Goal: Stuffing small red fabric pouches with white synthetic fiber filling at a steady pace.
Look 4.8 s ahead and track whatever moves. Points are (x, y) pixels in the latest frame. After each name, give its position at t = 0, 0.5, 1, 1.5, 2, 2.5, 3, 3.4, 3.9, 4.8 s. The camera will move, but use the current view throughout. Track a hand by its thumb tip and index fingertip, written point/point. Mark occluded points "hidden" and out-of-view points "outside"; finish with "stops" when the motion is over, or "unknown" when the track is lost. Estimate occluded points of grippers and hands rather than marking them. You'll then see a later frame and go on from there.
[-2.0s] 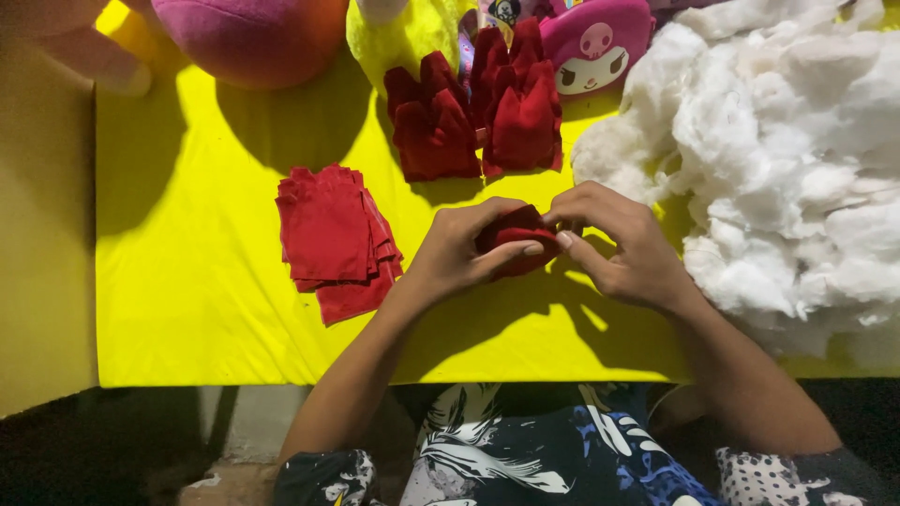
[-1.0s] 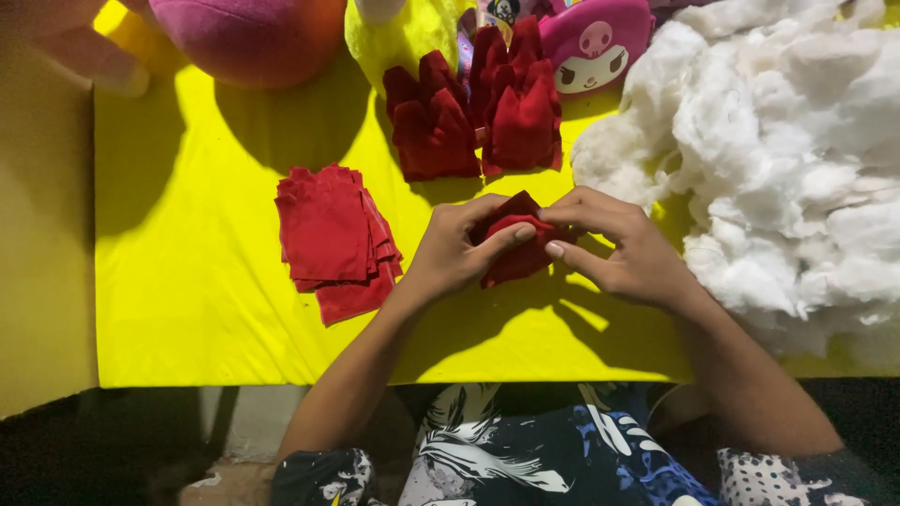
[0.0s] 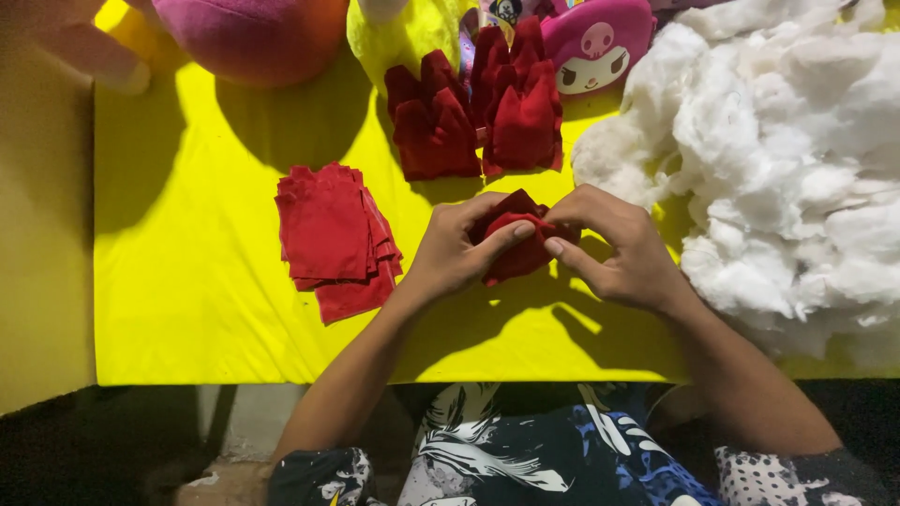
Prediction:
left hand: (534, 226)/(532, 205) (536, 230)/(534, 207) (533, 232)/(533, 201) (528, 223)/(528, 202) (534, 227)/(531, 204) (540, 250)/(536, 218) (534, 242)/(533, 228) (539, 244)/(528, 245) (539, 251)/(539, 222) (533, 238)/(521, 247)
right hand: (548, 242)/(535, 219) (559, 235)/(550, 210) (555, 236)/(538, 215) (546, 247)/(528, 207) (545, 250)/(528, 223) (548, 241)/(534, 209) (554, 233)/(542, 214) (558, 236)/(534, 219) (557, 231)/(546, 205) (559, 242)/(526, 216)

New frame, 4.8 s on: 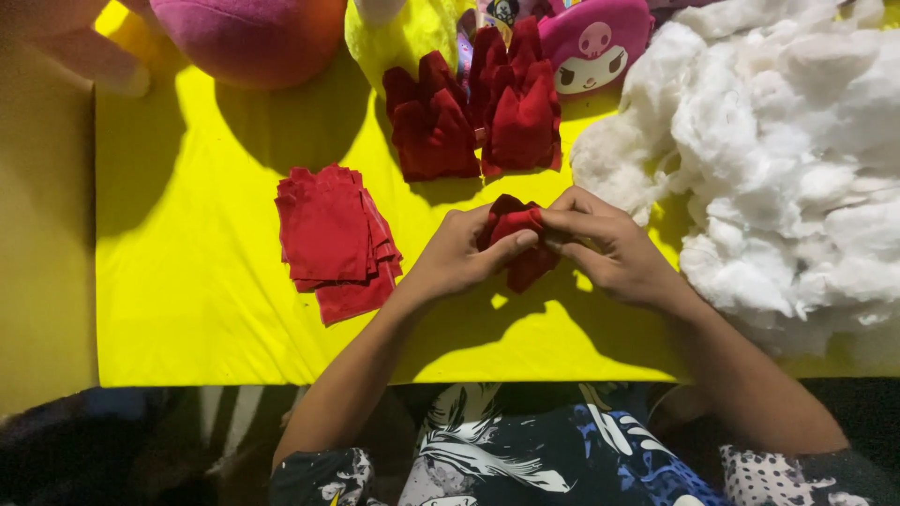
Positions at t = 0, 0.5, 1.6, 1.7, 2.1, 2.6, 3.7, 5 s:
stuffed red fabric pouch: (522, 242) (520, 246) (524, 258) (528, 257) (529, 249) (520, 251) (364, 143) (359, 140)
left hand: (533, 238)/(521, 247) (532, 234)/(529, 239) (525, 214)/(515, 246) (526, 218)/(526, 241) (535, 238)/(535, 229) (534, 260)/(530, 215) (358, 127)/(325, 100) (329, 233)/(262, 212)
right hand: (559, 242)/(526, 216) (557, 235)/(533, 217) (541, 238)/(535, 215) (549, 228)/(542, 218) (551, 226)/(550, 222) (552, 222)/(544, 215) (512, 261)/(501, 228) (475, 311)/(457, 287)

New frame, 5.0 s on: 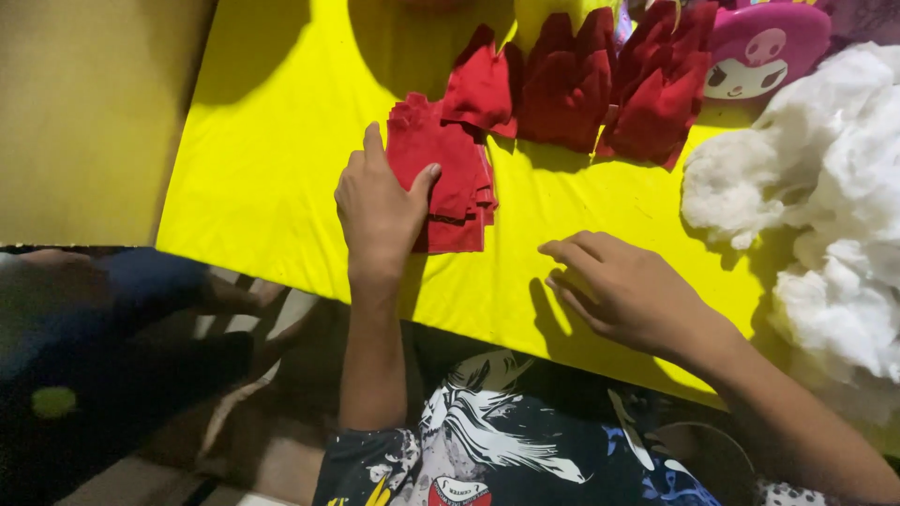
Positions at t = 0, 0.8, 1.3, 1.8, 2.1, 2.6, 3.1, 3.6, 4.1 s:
stack of flat red fabric pouches: (439, 176) (452, 176) (450, 175) (431, 188) (438, 193) (447, 193) (437, 201) (390, 209) (391, 200)
left hand: (436, 169)/(378, 129) (440, 155)/(407, 132) (448, 165)/(427, 117) (417, 191)/(394, 145) (432, 186)/(406, 155) (454, 167)/(403, 120) (430, 195)/(402, 122) (356, 198)/(331, 147) (352, 206)/(342, 195)
right hand: (559, 285)/(548, 257) (501, 250)/(480, 222) (500, 252)/(480, 225) (495, 237)/(483, 216) (492, 240)/(479, 216) (496, 247)/(482, 219) (494, 254)/(475, 225) (472, 279)/(455, 255) (414, 261)/(407, 235)

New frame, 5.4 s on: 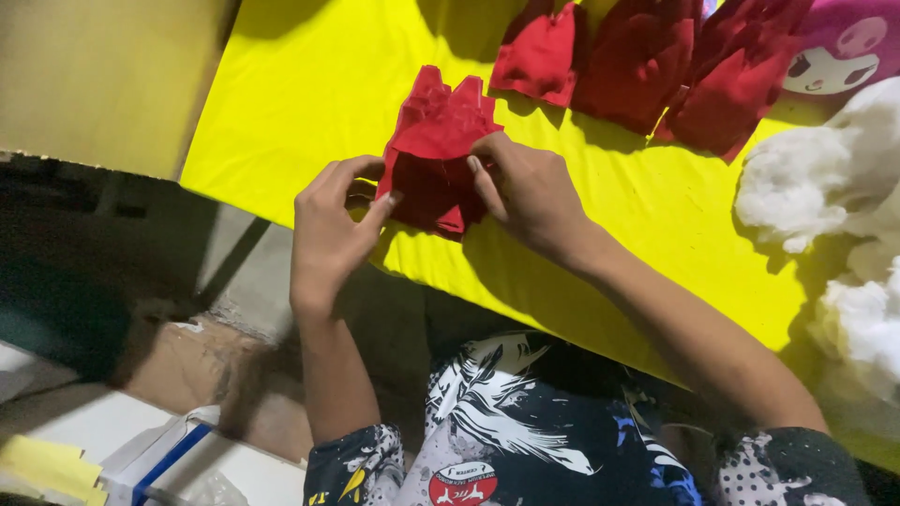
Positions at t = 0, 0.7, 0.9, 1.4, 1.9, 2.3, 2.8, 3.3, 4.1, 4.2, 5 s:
stack of flat red fabric pouches: (439, 148) (440, 147) (445, 141) (494, 143) stops
empty red fabric pouch: hidden (419, 203) (398, 191) (503, 187) (654, 185) (665, 174) (717, 171) (704, 188) (698, 205) (698, 207) (690, 204)
left hand: (398, 197)/(387, 163) (390, 177)/(388, 204) (364, 166)/(376, 200) (499, 159)/(495, 141) (668, 148)/(693, 104) (751, 110)/(758, 83) (748, 178)/(753, 167) (733, 178)/(727, 176) (739, 179)/(743, 169) (741, 179)/(742, 164) (719, 164)/(719, 154)
right hand: (477, 172)/(474, 157) (476, 178)/(478, 163) (460, 203)/(454, 194) (524, 222)/(507, 156) (690, 161)/(664, 172) (693, 183)/(693, 193) (694, 207)/(715, 203) (712, 194)/(711, 199) (704, 208)/(721, 198) (703, 206)/(724, 198) (728, 199)/(710, 192)

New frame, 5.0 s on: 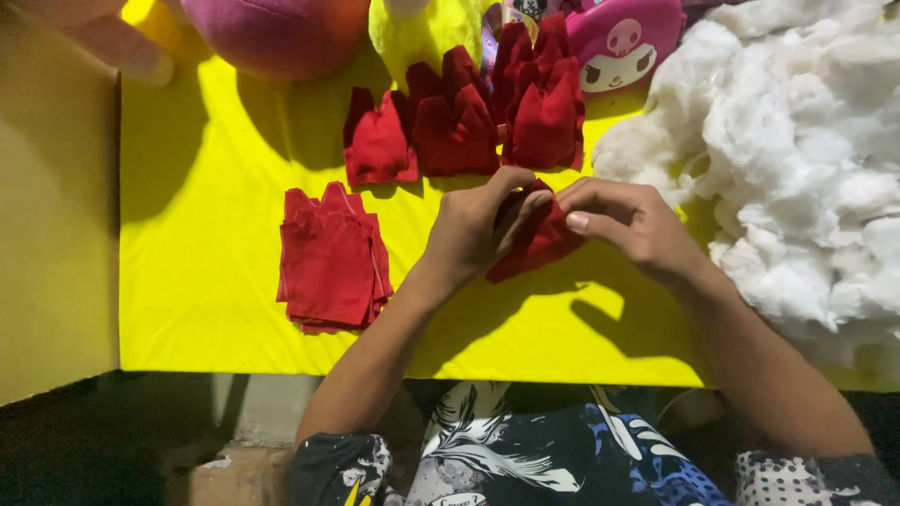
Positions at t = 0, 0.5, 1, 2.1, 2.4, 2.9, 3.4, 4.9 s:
empty red fabric pouch: (537, 236) (535, 237) (544, 258) (543, 237) (539, 235) (542, 242) (528, 251) (528, 202)
left hand: (541, 196)/(536, 189) (537, 193)/(538, 188) (550, 212)/(550, 204) (543, 196)/(552, 199) (541, 200)/(547, 205) (541, 204)/(547, 216) (544, 213)/(550, 223) (548, 223)/(541, 151)
right hand: (568, 219)/(555, 215) (565, 233)/(547, 208) (548, 265)/(539, 265) (543, 262)/(547, 269) (551, 259)/(554, 262) (545, 256)/(562, 265) (556, 274)/(562, 282) (567, 222)/(553, 229)

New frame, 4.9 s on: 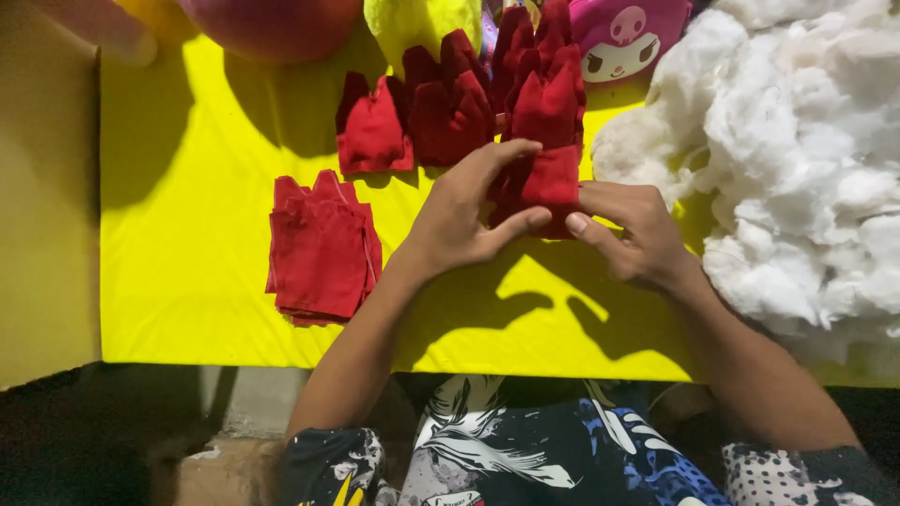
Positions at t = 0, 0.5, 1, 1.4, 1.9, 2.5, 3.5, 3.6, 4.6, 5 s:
empty red fabric pouch: (541, 193) (545, 211) (552, 216) (553, 225) (546, 224) (527, 223) (527, 223) (527, 223) (527, 223) (547, 235)
wad of white fiber filling: (631, 152) (631, 152) (631, 152) (628, 146) (626, 152) (619, 152) (609, 202) (612, 206) (669, 200) (613, 189)
left hand: (549, 215)/(544, 141) (542, 249)/(569, 150) (530, 259)/(575, 157) (548, 263)/(580, 179) (581, 260)/(574, 191) (574, 212)/(585, 176) (588, 258)/(592, 238) (591, 264)/(595, 249) (599, 223)/(610, 202) (568, 238)/(556, 187)
right hand: (568, 214)/(553, 222) (575, 246)/(550, 230) (606, 209)/(586, 202) (618, 212)/(628, 180) (603, 193)/(624, 177) (614, 202)/(615, 186) (648, 151)/(643, 155) (660, 146)/(650, 152) (738, 198)/(774, 195) (582, 188)/(588, 172)

